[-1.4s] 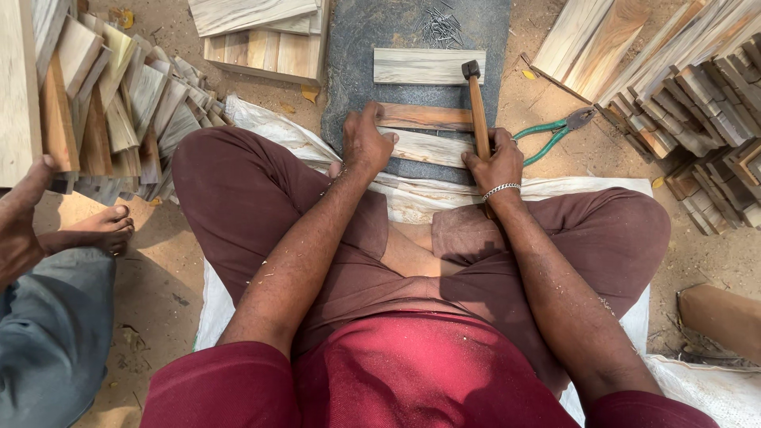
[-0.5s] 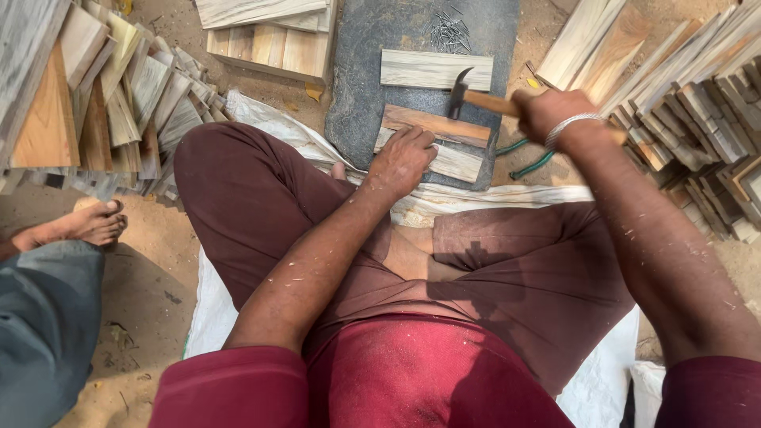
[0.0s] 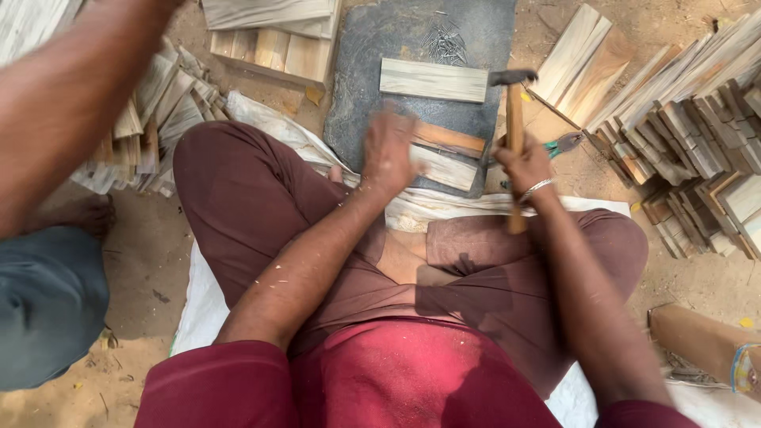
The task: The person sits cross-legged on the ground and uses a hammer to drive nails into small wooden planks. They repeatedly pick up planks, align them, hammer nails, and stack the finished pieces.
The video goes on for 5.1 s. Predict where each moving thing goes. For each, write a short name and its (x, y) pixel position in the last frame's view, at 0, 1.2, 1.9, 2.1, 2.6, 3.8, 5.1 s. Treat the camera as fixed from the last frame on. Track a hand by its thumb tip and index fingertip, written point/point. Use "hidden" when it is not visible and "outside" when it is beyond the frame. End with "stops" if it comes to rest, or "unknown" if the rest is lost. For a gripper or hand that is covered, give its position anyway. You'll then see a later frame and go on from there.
claw hammer with wooden handle: (515, 128) (591, 148) (473, 158) (510, 165) (563, 152) (495, 159) (496, 160)
grey-white plank: (433, 81) (433, 81) (433, 81) (433, 81) (433, 81) (439, 80) (429, 98)
narrow orange-brown plank: (442, 138) (446, 113) (442, 109) (447, 114) (475, 124) (440, 137) (440, 137)
pale streaked plank: (438, 165) (444, 122) (435, 119) (444, 125) (462, 141) hidden hidden
left hand: (421, 168)/(412, 118) (390, 122)/(402, 110) (391, 123)/(400, 108) (417, 120)/(416, 111) (461, 124)/(450, 112) (410, 100)/(408, 79) (437, 91)/(440, 93)
right hand: (493, 151)/(498, 145) (516, 170)/(552, 139) (474, 198)/(485, 156) (492, 199)/(528, 160) (532, 196)/(584, 152) (486, 196)/(511, 155) (485, 196)/(513, 153)

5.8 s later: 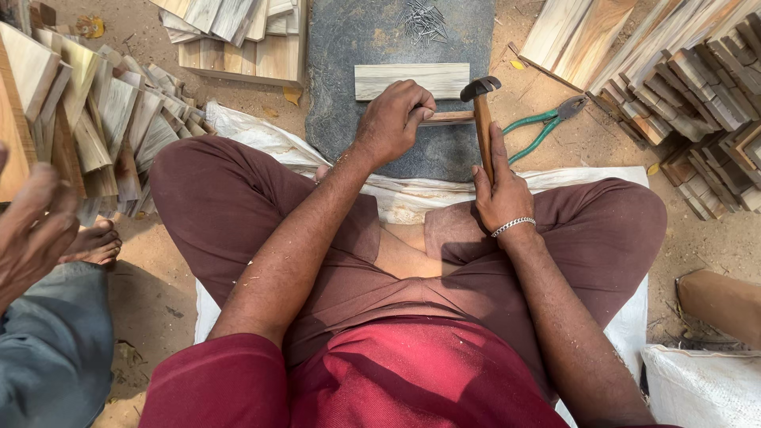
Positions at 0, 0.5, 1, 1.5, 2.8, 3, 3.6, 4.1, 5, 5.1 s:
claw hammer with wooden handle: (484, 131) (485, 128) (510, 157) (478, 147) (487, 104) (465, 105) (474, 106) (477, 61) (531, 101) (535, 117)
grey-white plank: (411, 78) (411, 78) (411, 78) (411, 78) (411, 78) (411, 78) (411, 78) (415, 98) (436, 103) (445, 108)
narrow orange-brown plank: (438, 117) (440, 114) (448, 114) (438, 117) (423, 122) (410, 121) (418, 132) (426, 132) (432, 121) (438, 125)
pale streaked plank: hidden hidden hidden hidden (427, 147) (416, 150) (421, 159) (427, 160) (430, 132) (435, 134)
left hand: (427, 111)/(426, 112) (429, 114)/(427, 112) (428, 114)/(427, 116) (429, 111)/(428, 113) (406, 147)/(403, 116) (378, 123)/(365, 95) (388, 134)/(375, 97) (402, 169)/(407, 110) (386, 123)/(385, 94) (376, 121)/(389, 104)
right hand: (474, 170)/(500, 124) (477, 167)/(506, 124) (486, 188)/(517, 146) (484, 186)/(501, 141) (467, 123)/(481, 116) (453, 131)/(465, 116) (461, 132)/(478, 112) (514, 60)/(519, 54) (499, 114)/(506, 108) (510, 115)/(522, 119)

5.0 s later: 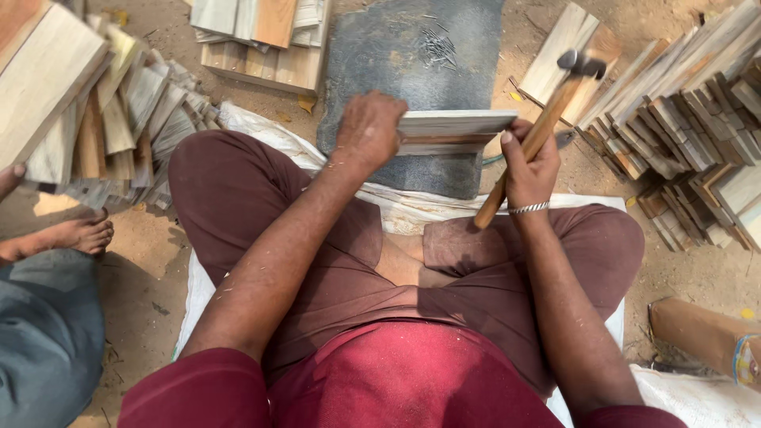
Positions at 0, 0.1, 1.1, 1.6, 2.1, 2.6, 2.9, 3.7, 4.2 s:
claw hammer with wooden handle: (543, 128) (548, 142) (600, 206) (608, 204) (584, 197) (483, 168) (500, 235) (479, 243) (479, 243)
grey-white plank: (452, 121) (459, 127) (526, 138) (523, 133) (433, 118) (423, 112) (441, 104) (579, 52) (579, 52)
narrow orange-brown plank: (442, 139) (449, 143) (501, 144) (496, 142) (442, 135) (434, 134) (455, 123) (599, 66) (599, 66)
pale streaked plank: (438, 150) (443, 152) hidden hidden (457, 159) (449, 157) (460, 151) (617, 79) (617, 79)
narrow orange and cream plank: (18, 26) (18, 26) (18, 26) (18, 26) (18, 26) (18, 26) (18, 26) (18, 26) outside
plain cream plank: (45, 81) (45, 81) (45, 81) (45, 81) (45, 81) (45, 81) (45, 81) (45, 81) (271, 10)
left hand: (402, 135)/(404, 108) (393, 132)/(407, 117) (518, 130)/(518, 119) (522, 132)/(518, 120) (425, 174)/(443, 165) (428, 204)/(428, 155) (454, 186)/(447, 107) (379, 109)/(367, 79) (257, 36)/outside
right hand: (510, 138)/(517, 134) (522, 140)/(532, 144) (577, 223)/(576, 210) (576, 209)/(569, 201) (559, 204)/(551, 200) (472, 192)/(485, 194) (495, 221)/(486, 235) (562, 138)/(563, 137) (345, 95)/(355, 71)

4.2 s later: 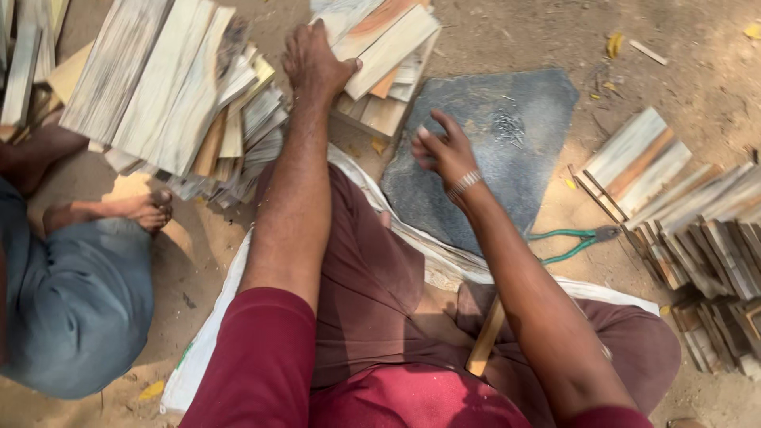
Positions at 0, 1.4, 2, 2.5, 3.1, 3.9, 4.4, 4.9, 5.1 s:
claw hammer with wooden handle: (491, 327) (491, 327) (491, 327) (491, 327) (491, 327) (491, 327) (521, 300) (601, 246) (576, 242)
pale plank with reddish knot: (345, 17) (523, 136) (509, 165) (511, 154) stops
narrow orange and cream plank: (372, 26) (527, 161) (498, 188) (502, 176) (505, 180) (499, 184) (499, 184) (502, 184) (504, 169)
plain cream plank: (390, 51) (541, 191) (499, 215) (503, 200) (499, 207) stops
left hand: (360, 64)/(315, 17) (477, 183)/(487, 152) (473, 183)/(484, 152) (460, 213)/(479, 138) (468, 172)/(468, 129) (519, 124)/(515, 127) (510, 120)/(520, 102) (504, 171)/(503, 169) (496, 173)/(492, 173)
right hand: (423, 134)/(434, 116) (481, 216)/(513, 214) (467, 225)/(479, 228) (536, 194)/(560, 183) (535, 201)/(570, 179) (539, 219)/(565, 204) (519, 276)/(563, 241) (566, 263)/(577, 250) (552, 255)/(554, 245)

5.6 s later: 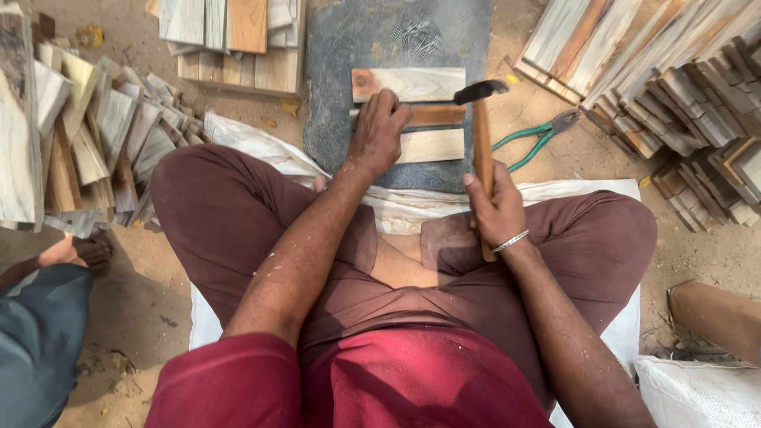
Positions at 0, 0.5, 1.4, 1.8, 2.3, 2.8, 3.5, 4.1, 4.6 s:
claw hammer with wooden handle: (483, 155) (458, 158) (455, 153) (442, 150) (477, 142) (443, 151) (439, 152) (434, 140) (462, 101)
narrow orange and cream plank: (422, 115) (415, 123) (410, 118) (407, 120) (413, 118) (408, 123) (407, 126) stops
left hand: (394, 126)/(405, 121) (403, 113)/(401, 109) (402, 114)/(400, 116) (401, 117)/(401, 114) (393, 121)/(399, 119) (397, 117)/(399, 115) (393, 121)/(392, 111) (401, 141)/(396, 132) (379, 123)/(364, 94)
right hand: (468, 179)/(475, 171) (452, 188)/(470, 179) (452, 182)/(467, 179) (443, 178)/(465, 183) (459, 164)/(471, 167) (448, 175)/(466, 176) (445, 182)/(466, 180) (436, 160)/(455, 165) (443, 134)/(461, 118)

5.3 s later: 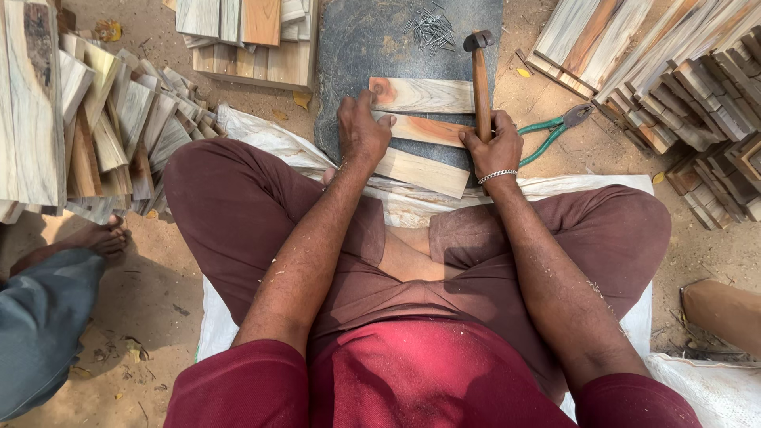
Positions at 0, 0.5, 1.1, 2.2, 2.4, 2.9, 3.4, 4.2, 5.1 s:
claw hammer with wooden handle: (482, 101) (547, 53) (504, 67) (524, 111) (499, 103) (558, 98) (489, 110) (497, 137) (470, 140)
pale plank with reddish knot: (422, 95) (422, 95) (431, 92) (442, 95) (439, 98) (441, 98) (441, 97) (432, 115) (416, 124)
narrow orange and cream plank: (426, 131) (434, 132) (442, 134) (451, 78) (446, 81) (447, 83) (445, 77) (430, 82) (421, 103)
left hand: (392, 120)/(375, 99) (410, 134)/(422, 118) (414, 136)/(424, 123) (401, 81)/(406, 77) (397, 75)/(406, 72) (400, 83)/(407, 81) (403, 77)/(412, 72) (440, 94)/(428, 88) (382, 117)/(379, 111)
right hand: (461, 133)/(481, 125) (527, 84)/(534, 79) (532, 66)/(538, 60) (490, 144)/(510, 94) (494, 136)/(512, 84) (518, 146)/(570, 111) (482, 150)/(495, 98) (497, 173)/(535, 126) (471, 169)/(494, 122)

